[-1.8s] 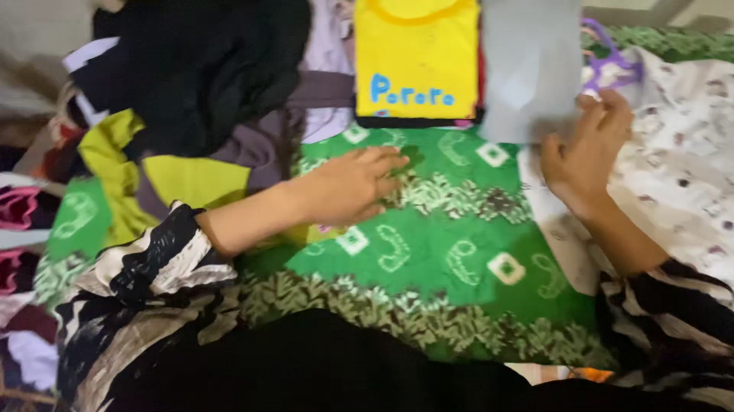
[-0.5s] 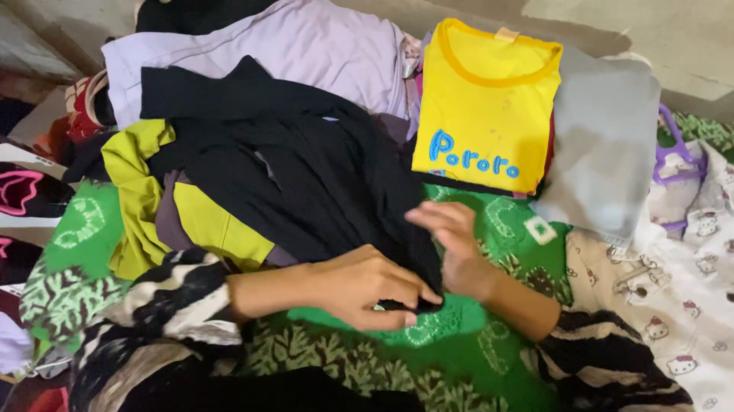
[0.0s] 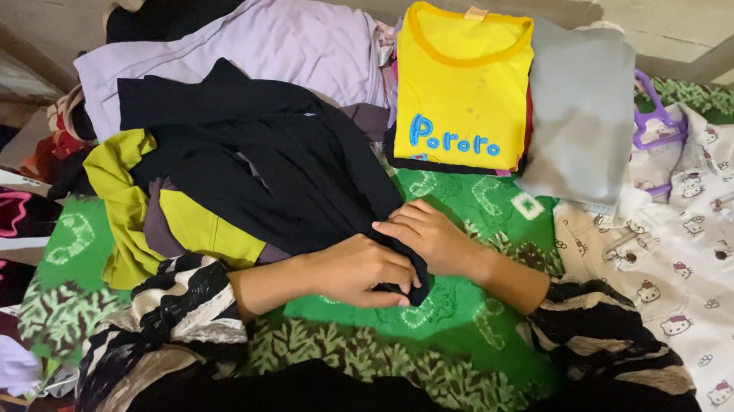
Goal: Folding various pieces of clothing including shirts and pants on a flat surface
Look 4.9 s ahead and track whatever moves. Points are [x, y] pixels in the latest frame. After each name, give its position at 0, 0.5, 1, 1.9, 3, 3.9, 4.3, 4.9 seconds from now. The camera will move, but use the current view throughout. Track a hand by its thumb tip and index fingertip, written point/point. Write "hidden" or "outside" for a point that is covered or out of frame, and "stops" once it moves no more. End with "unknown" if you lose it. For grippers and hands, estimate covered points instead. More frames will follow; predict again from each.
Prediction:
black long-sleeved shirt: [281, 166] [280, 162] [280, 161] [423, 250] [491, 293] [485, 309] [483, 271] [465, 261]
left hand: [401, 307]/[400, 294] [400, 307]/[403, 294] [401, 306]/[405, 294] [385, 289]/[420, 265] [334, 305]/[388, 273] [396, 252]/[395, 227] [355, 156]/[348, 145] [338, 161]/[335, 146]
right hand: [397, 253]/[376, 223] [393, 258]/[375, 226] [394, 260]/[376, 229] [501, 278]/[493, 247] unknown

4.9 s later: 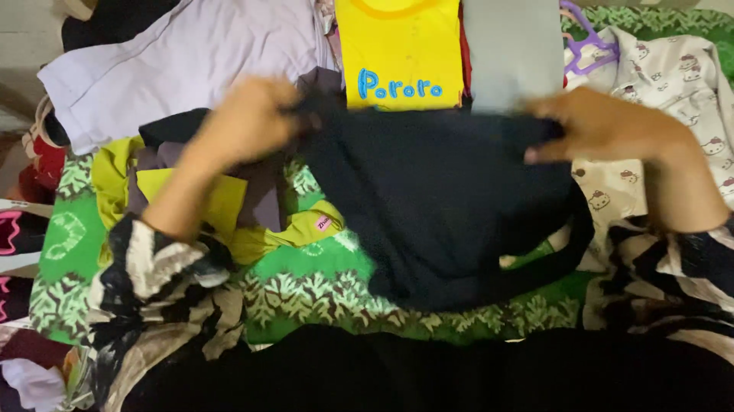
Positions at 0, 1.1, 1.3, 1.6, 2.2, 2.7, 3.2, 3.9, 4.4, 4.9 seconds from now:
black long-sleeved shirt: [442, 200] [419, 214] [428, 227] [421, 234] [424, 204] [418, 190] [426, 175] [409, 170] [408, 169] [418, 174]
left hand: [301, 127]/[295, 112] [346, 134]/[328, 116] [356, 191]/[358, 174] [388, 172]/[383, 161] [327, 68]/[336, 75] [309, 51]/outside [337, 29]/[310, 29] [286, 123]/[270, 114] [264, 78]/[256, 66] [337, 185]/[339, 109]
right hand: [530, 152]/[522, 116] [500, 155]/[515, 127] [510, 170]/[518, 150] [526, 206]/[544, 184] [551, 209]/[528, 185] [554, 144]/[581, 133] [594, 85]/[625, 61] [469, 262]/[459, 220] stops

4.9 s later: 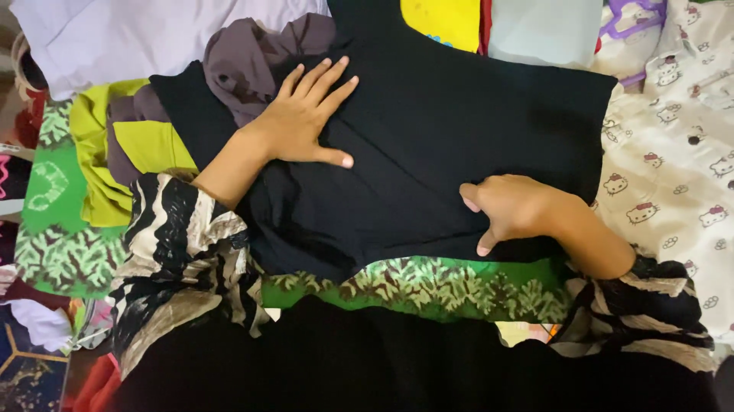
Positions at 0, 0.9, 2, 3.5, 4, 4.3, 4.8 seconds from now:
black long-sleeved shirt: [436, 154] [423, 154] [439, 132] [435, 148] [433, 151] [433, 151] [425, 147]
left hand: [347, 163]/[354, 79] [285, 223]/[299, 197] unknown
right hand: [485, 254]/[479, 209] [537, 261]/[526, 234] [584, 176]/[590, 166] [598, 196]/[610, 169] [515, 192]/[536, 141] [456, 198]/[463, 148] [450, 200]/[457, 151]

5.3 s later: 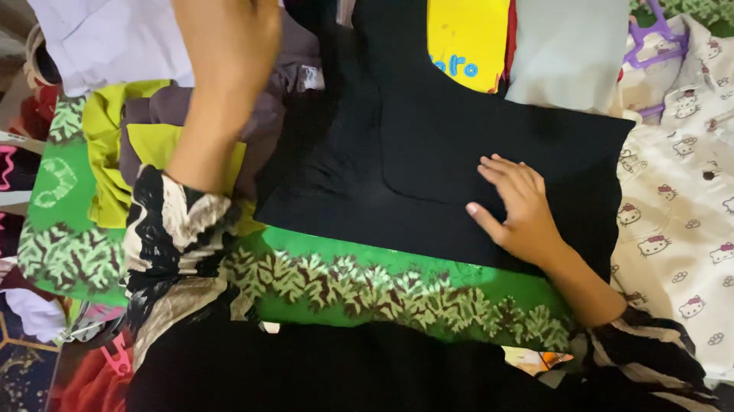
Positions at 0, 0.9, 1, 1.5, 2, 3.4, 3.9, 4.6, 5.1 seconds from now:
right hand: [471, 212]/[481, 172] [461, 284]/[501, 261] [461, 298]/[500, 266] [466, 287]/[466, 272] [568, 214]/[570, 204] [657, 187]/[648, 202] [537, 203]/[528, 173] [541, 183]/[549, 176] [531, 210]/[541, 190]

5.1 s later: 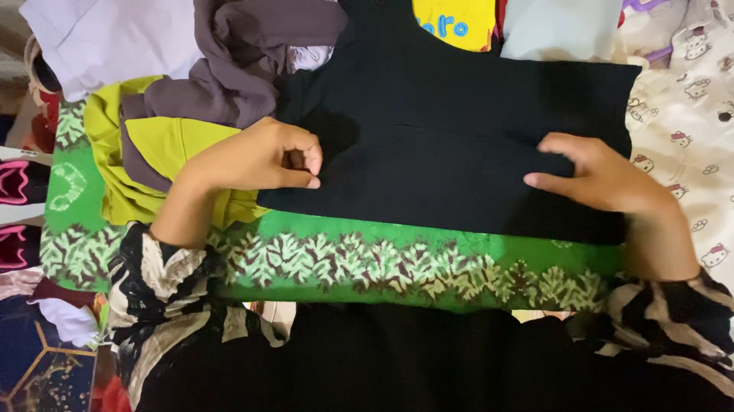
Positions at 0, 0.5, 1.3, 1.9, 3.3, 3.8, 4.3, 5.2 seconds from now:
black long-sleeved shirt: [447, 140] [450, 137] [448, 136] [443, 138] [439, 137] [433, 134] [432, 175] [433, 168]
left hand: [313, 185]/[307, 174] [307, 181]/[308, 162] [324, 174]/[329, 130] [304, 189]/[319, 141] unknown
right hand: [533, 180]/[542, 158] [535, 191]/[545, 150] [538, 176]/[551, 145] [542, 171]/[548, 135] [600, 94]/[613, 88] [623, 87]/[633, 90] [611, 150]/[604, 159] [604, 131]/[623, 130]

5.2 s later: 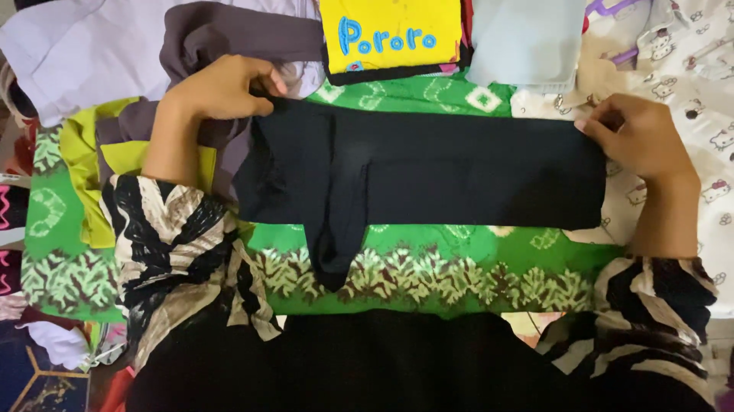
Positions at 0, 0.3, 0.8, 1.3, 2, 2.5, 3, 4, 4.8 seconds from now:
left hand: [269, 111]/[280, 90] [296, 97]/[302, 76] [320, 97]/[320, 103] [319, 109]/[317, 122] [348, 184]/[365, 163] [344, 161]/[347, 158] [339, 151]/[344, 149] [332, 127]/[329, 115] [411, 218]/[421, 193]
right hand: [580, 125]/[597, 123] [499, 126]/[509, 101] [338, 218]/[313, 213] [497, 199]/[499, 180] [433, 206]/[432, 195] [494, 166]/[507, 147] [543, 178]/[532, 160] [474, 123]/[465, 104] [507, 164]/[511, 141]

